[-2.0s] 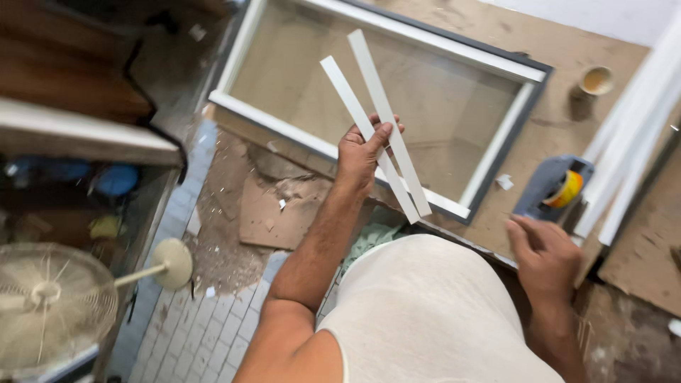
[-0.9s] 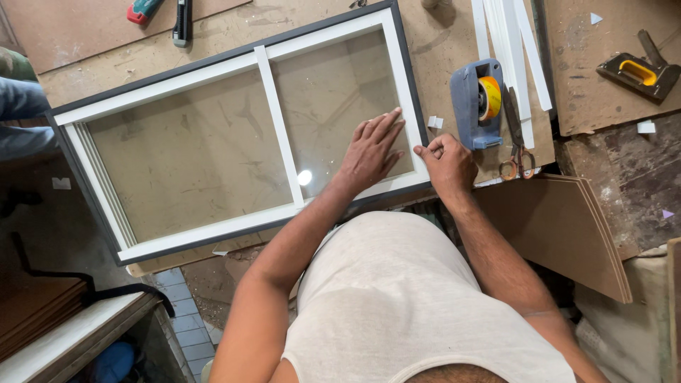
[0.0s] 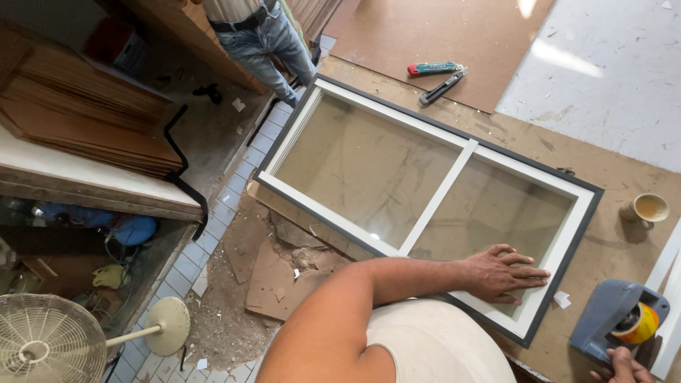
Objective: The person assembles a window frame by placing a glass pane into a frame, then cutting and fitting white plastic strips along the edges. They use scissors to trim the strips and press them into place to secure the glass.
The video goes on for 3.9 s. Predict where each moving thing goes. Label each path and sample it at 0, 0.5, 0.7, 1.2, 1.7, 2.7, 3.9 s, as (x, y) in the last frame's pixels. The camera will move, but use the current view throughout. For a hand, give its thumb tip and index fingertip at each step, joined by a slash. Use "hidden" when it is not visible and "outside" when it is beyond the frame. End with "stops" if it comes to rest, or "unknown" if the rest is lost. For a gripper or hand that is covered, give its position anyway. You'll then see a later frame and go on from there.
white plastic strip: (553, 261) (556, 259) (556, 261) (561, 269) (554, 280) (552, 261) (557, 260)
left hand: (520, 303)/(545, 282) (517, 303)/(544, 283) (516, 303)/(544, 282) (505, 314)/(544, 290) (500, 329)/(547, 294) (496, 321)/(543, 285) (317, 269)/(364, 256)
right hand: (619, 336)/(605, 344) (598, 334)/(594, 347) (587, 318)/(591, 332) (567, 373)/(564, 369) (521, 348)/(541, 350) (508, 341)/(514, 333) (607, 335)/(601, 344)

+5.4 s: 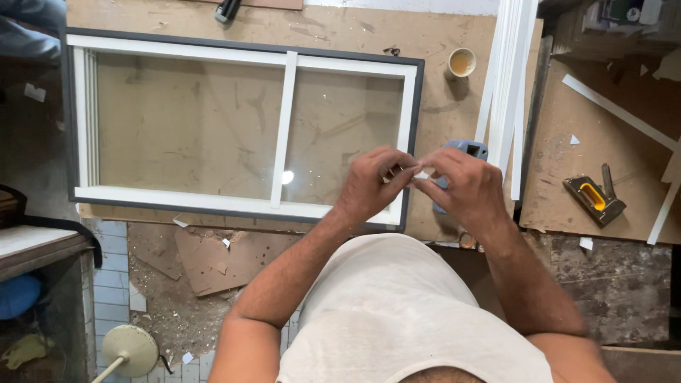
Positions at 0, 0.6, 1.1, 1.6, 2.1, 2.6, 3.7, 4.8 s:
white plastic strip: (284, 128) (284, 128) (284, 128) (284, 128) (284, 128) (284, 128) (293, 131) (226, 122)
piece of clear tape: (419, 170) (419, 79) (411, 75) (410, 77) hidden hidden hidden hidden
left hand: (415, 171)/(412, 165) (410, 94)/(405, 89) (404, 98)/(387, 78) (405, 100)/(403, 74) (401, 100)/(405, 75) (403, 92)/(393, 54) (276, 152)/(277, 141) (212, 177)/(221, 159)
right hand: (412, 184)/(421, 164) (426, 81)/(429, 87) (411, 71)/(413, 71) (409, 73)/(413, 71) (462, 70)/(474, 55) (479, 215)/(485, 215) (457, 209)/(450, 211) (234, 184)/(262, 159)

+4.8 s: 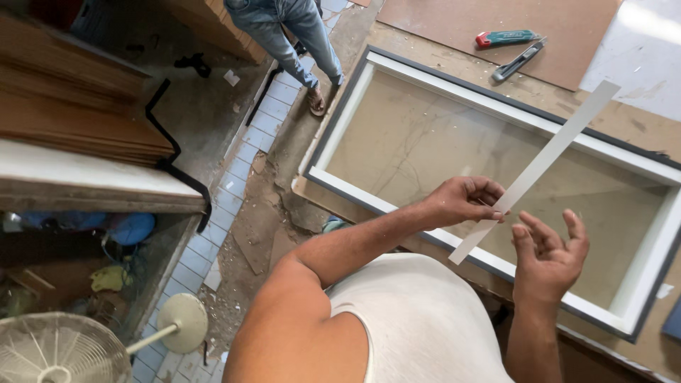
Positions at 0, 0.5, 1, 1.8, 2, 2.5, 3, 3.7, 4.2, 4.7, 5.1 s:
white plastic strip: (535, 171) (398, 107) (351, 121) (347, 125) (349, 128) (348, 128) (349, 121) (347, 119) stops
left hand: (498, 214)/(505, 200) (348, 170)/(353, 164) (302, 167)/(306, 161) (324, 169)/(339, 150) (323, 172)/(337, 154) (322, 178)/(337, 155) (322, 176)/(337, 154) (321, 170)/(335, 149) (323, 195)/(318, 138) (316, 184)/(301, 138) (343, 207)/(304, 190)
right hand: (522, 229)/(564, 217) (383, 124)/(411, 113) (346, 128)/(366, 119) (358, 166)/(364, 169) (337, 185)/(336, 188) (325, 187)/(337, 187) (321, 181)/(331, 183) (315, 187)/(319, 181) (487, 200)/(495, 193) outside outside

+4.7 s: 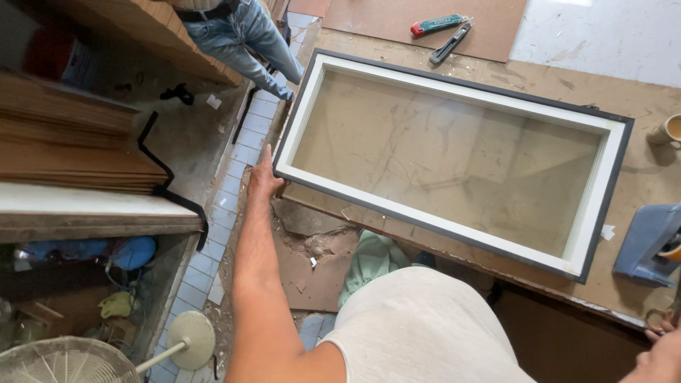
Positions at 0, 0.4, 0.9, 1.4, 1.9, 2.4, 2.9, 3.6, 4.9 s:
piece of clear tape: hidden hidden hidden hidden hidden (364, 112) (332, 67) (329, 66) hidden
left hand: (283, 179)/(263, 138) (309, 196)/(272, 184) (358, 265)/(349, 250) (379, 255)/(375, 246) (477, 234)/(476, 215) (364, 110)/(362, 109) (333, 77)/(326, 66) (350, 97)/(330, 69) (349, 99)/(332, 68)
right hand: (679, 313)/(672, 312) (662, 275)/(663, 277) outside/(669, 276) (646, 279)/(641, 284) (502, 248)/(508, 235) (350, 134)/(373, 87) (338, 54)/(342, 58) (327, 55)/(331, 56) (318, 52)/(340, 54)

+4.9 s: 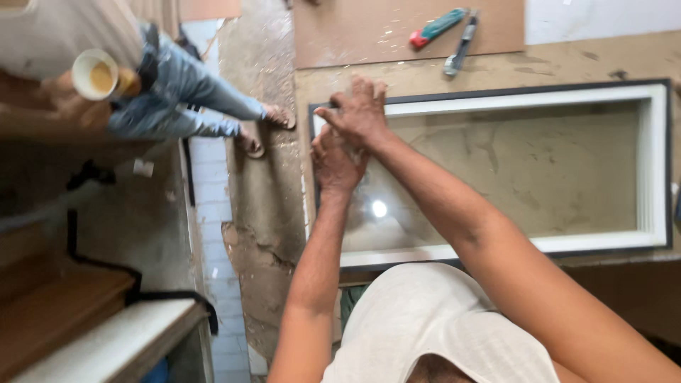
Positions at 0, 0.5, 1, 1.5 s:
left hand: (367, 147)/(333, 121) (326, 195)/(311, 187) (347, 280)/(338, 287) (429, 378)/outside
right hand: (317, 111)/(333, 99) (552, 180)/(556, 160) outside outside

